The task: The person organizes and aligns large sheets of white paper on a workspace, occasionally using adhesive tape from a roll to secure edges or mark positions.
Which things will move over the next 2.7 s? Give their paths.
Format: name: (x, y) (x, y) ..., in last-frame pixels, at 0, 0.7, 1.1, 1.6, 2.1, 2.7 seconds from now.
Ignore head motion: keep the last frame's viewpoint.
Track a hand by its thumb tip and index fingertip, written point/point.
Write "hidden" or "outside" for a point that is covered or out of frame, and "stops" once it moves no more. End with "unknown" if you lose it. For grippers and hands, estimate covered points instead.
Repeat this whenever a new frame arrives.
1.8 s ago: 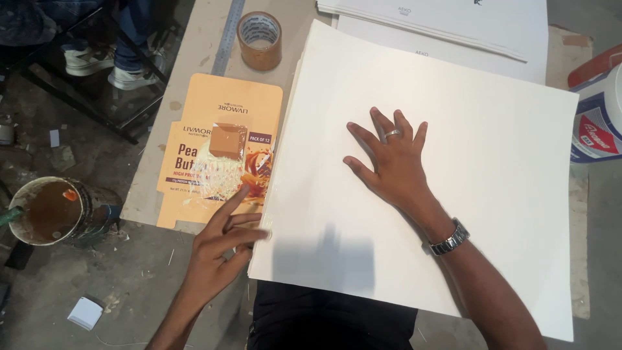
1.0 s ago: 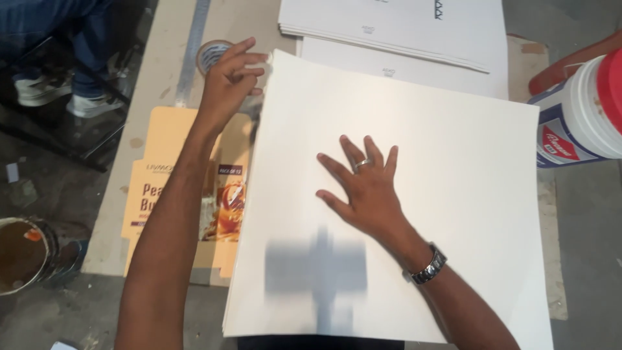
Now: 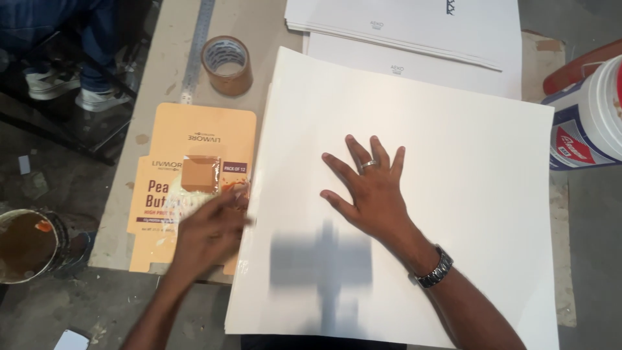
large white paper sheet: (400, 206) (402, 214) (400, 211) (392, 206) (389, 216) (385, 211)
left hand: (240, 229)/(248, 220) (213, 327)/(228, 320) (208, 335)/(225, 308) outside (302, 333)/(321, 297) (263, 336)/(264, 317)
right hand: (323, 195)/(326, 159) (324, 195)/(327, 159) (324, 195)/(327, 161) (326, 197)/(333, 168) outside/(341, 291) (373, 323)/(347, 276)

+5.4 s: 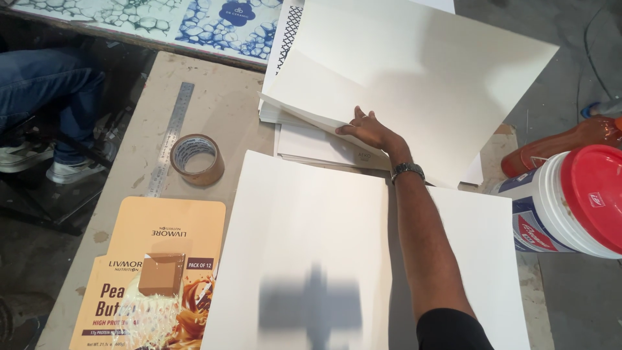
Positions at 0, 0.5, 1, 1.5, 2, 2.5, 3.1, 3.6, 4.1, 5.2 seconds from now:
large white paper sheet: (369, 287) (369, 287) (369, 287) (369, 287) (369, 287) (369, 287) (369, 287) (377, 293) (376, 303) (380, 314)
right hand: (338, 131)/(352, 126) (341, 133)/(352, 129) (340, 171)/(339, 165) (296, 297)/(306, 263) (295, 298)/(303, 262) (296, 297)/(304, 260) (297, 295)/(305, 259) (292, 298)/(311, 251) stops

